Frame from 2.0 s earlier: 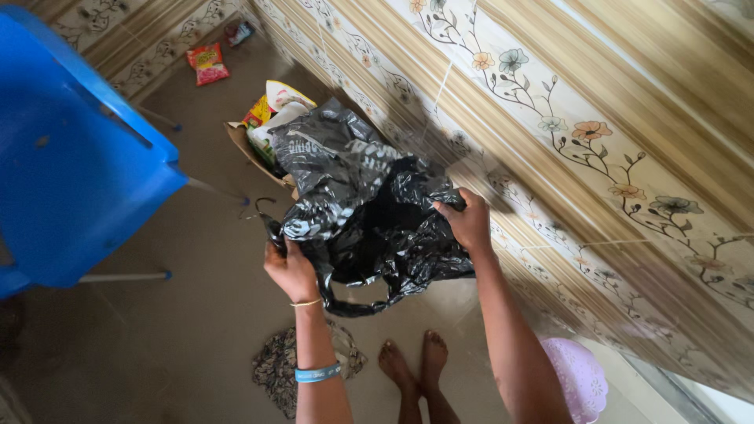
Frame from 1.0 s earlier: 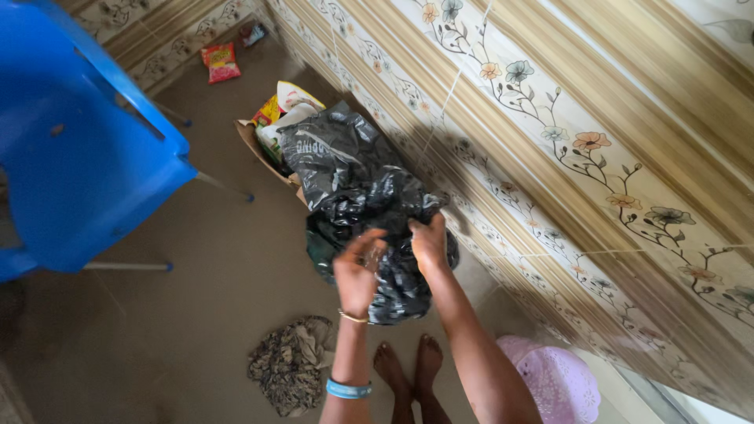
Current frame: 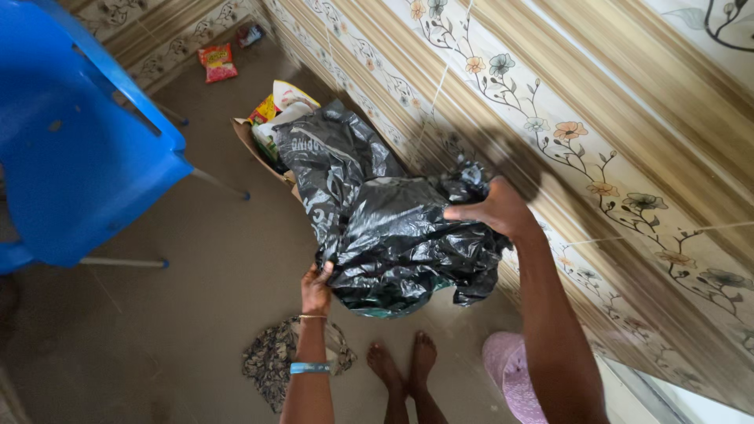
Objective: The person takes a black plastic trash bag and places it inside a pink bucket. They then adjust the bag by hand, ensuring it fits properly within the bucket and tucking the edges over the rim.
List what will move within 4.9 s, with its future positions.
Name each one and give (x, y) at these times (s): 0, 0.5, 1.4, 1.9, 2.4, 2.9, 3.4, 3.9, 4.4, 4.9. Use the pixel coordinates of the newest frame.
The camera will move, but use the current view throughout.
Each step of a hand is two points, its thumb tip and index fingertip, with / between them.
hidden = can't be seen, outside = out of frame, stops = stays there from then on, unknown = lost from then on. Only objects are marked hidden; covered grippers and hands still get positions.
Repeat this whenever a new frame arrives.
black plastic trash bag: (406, 241) (403, 236) (383, 230) (380, 231) (357, 223) (390, 223) (353, 216) (360, 220) (390, 235) (373, 198)
left hand: (329, 262)/(330, 256) (304, 248)/(309, 249) (239, 233)/(245, 244) (215, 234)/(220, 245) (310, 241)/(251, 211) (384, 230)/(337, 176) (285, 209)/(285, 193) (331, 213)/(264, 175) (403, 290)/(363, 272) (344, 311)/(338, 300)
right hand: (453, 218)/(469, 214) (461, 177)/(462, 181) (491, 161)/(508, 169) (513, 144)/(531, 150) (445, 157)/(453, 176) (348, 207)/(355, 193) (417, 219)/(408, 185) (404, 194)/(399, 180) (423, 158)/(409, 146) (450, 122)/(442, 114)

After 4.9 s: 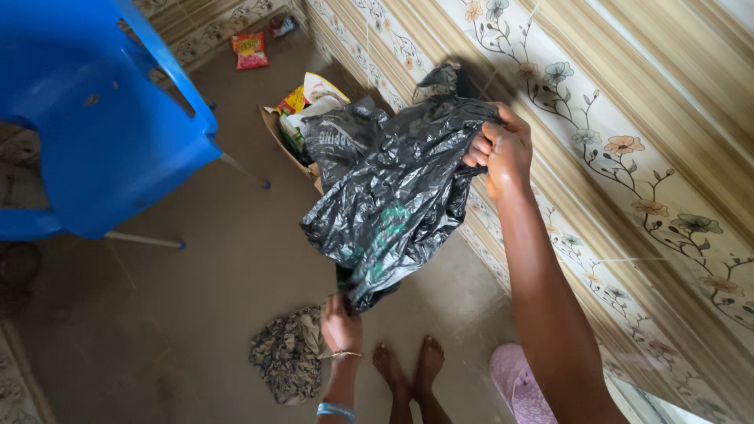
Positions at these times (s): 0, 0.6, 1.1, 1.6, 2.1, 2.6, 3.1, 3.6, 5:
black plastic trash bag: (395, 194) (391, 175) (380, 178) (408, 185) (405, 201) (390, 242) (418, 200) (406, 204) (399, 164)
left hand: (349, 304)/(344, 293) (296, 278)/(295, 272) (324, 247)/(307, 234) (398, 235)/(385, 235) (341, 207)/(345, 209) (323, 201)/(331, 205) (382, 204)/(379, 192) (356, 280)/(324, 254) (340, 242)/(341, 236)
right hand: (484, 126)/(477, 117) (496, 111)/(497, 118) (427, 144)/(426, 130) (432, 153)/(425, 121) (429, 205)/(441, 142) (416, 179)/(439, 138) (385, 205)/(391, 195) (422, 153)/(426, 144) (442, 131)/(468, 61)

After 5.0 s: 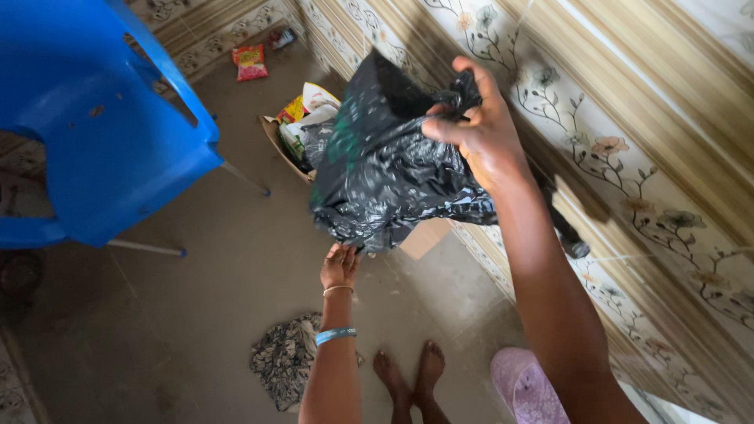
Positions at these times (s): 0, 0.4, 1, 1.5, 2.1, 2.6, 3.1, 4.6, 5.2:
black plastic trash bag: (395, 165) (398, 158) (415, 206) (418, 213) (395, 197) (428, 206) (437, 248) (415, 240) (411, 252)
left hand: (339, 243)/(341, 237) (328, 236)/(335, 234) (320, 241)/(323, 238) (297, 274)/(302, 271) (282, 292)/(279, 283) (282, 211)/(269, 207) (321, 214)/(300, 218) (329, 230)/(332, 222) (376, 211)/(372, 198)
right hand: (432, 130)/(456, 62) (445, 169)/(444, 66) (444, 166)/(452, 142) (469, 124)/(474, 125) (468, 108)/(472, 127) (425, 272)/(407, 278) (496, 213)/(477, 208) (438, 190)/(459, 194) (409, 203)/(417, 190)

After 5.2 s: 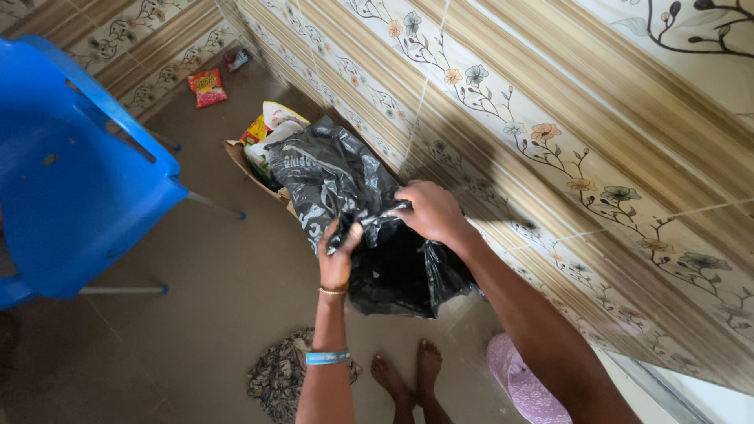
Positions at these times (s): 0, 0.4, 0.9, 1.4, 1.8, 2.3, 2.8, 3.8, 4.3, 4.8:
black plastic trash bag: (401, 261) (410, 270) (399, 251) (387, 261) (385, 263) (401, 271) (420, 275) (533, 332) (624, 378) (654, 419)
left hand: (360, 225)/(355, 213) (335, 221)/(336, 217) (320, 219)/(326, 225) (289, 228)/(304, 224) (279, 228)/(292, 229) (319, 221)/(328, 228) (366, 222)/(378, 228) (505, 269)/(510, 255) (488, 327)/(484, 269) (496, 382)/(497, 321)
right hand: (390, 214)/(397, 200) (408, 243)/(408, 189) (454, 226)/(458, 210) (457, 248)/(463, 197) (465, 233)/(464, 226) (483, 252)/(492, 227) (482, 287)/(503, 261) (532, 327)/(549, 288) (640, 357)/(661, 323) (687, 418)/(692, 386)

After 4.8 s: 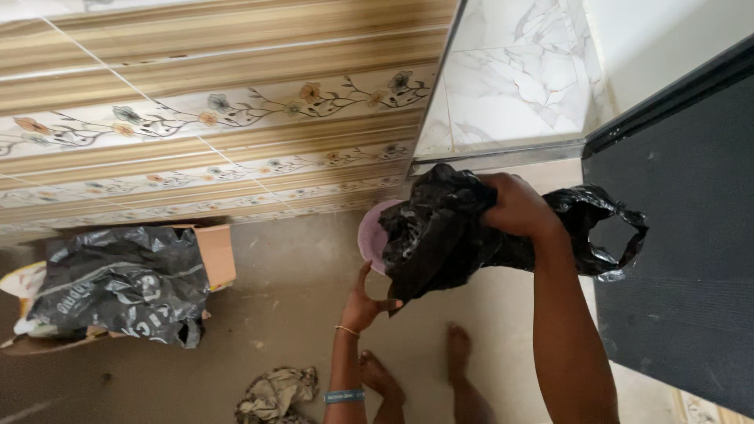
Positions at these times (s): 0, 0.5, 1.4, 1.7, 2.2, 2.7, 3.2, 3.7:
black plastic trash bag: (471, 233) (520, 218) (555, 206) (562, 224) (556, 227) (552, 210) (537, 195) (543, 198)
left hand: (400, 305)/(369, 261) (466, 283)/(427, 251) (467, 247)/(440, 201) (498, 261)/(463, 223) (480, 271)/(460, 222) (452, 264)/(429, 213) (449, 239)/(438, 192) (434, 232)/(436, 188)
right hand: (481, 214)/(470, 189) (527, 206)/(512, 188) (489, 216)/(476, 195) (498, 224)/(491, 204) (497, 225)/(487, 210) (495, 208)/(483, 192) (475, 197)/(463, 187) (471, 192)/(460, 183)

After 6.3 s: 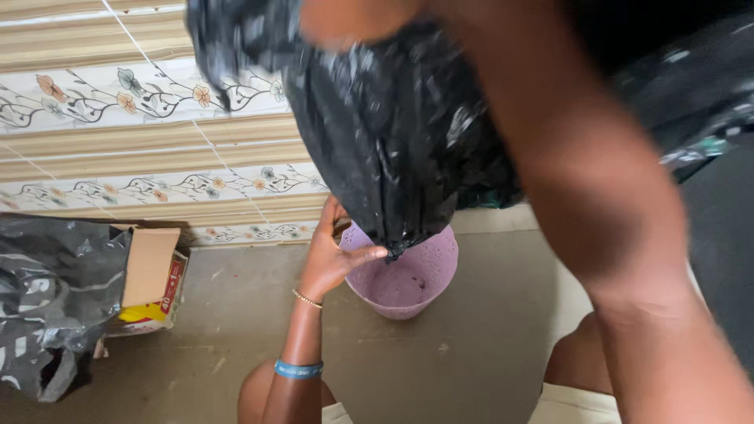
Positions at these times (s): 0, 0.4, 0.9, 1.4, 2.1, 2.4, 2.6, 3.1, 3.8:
black plastic trash bag: (418, 106) (438, 138) (404, 133) (443, 142) (493, 198) (467, 200) (447, 198) (410, 191) (355, 227)
left hand: (384, 253)/(345, 187) (344, 245)/(339, 224) (319, 235)/(313, 217) (312, 227)/(305, 207) (407, 281)/(394, 264) (398, 287)/(389, 262) (354, 262)/(353, 246) (354, 264)/(343, 256) (363, 264)/(362, 245)
right hand: (338, 58)/(323, 28) (278, 177)/(264, 150) (340, 67)/(331, 11) unknown

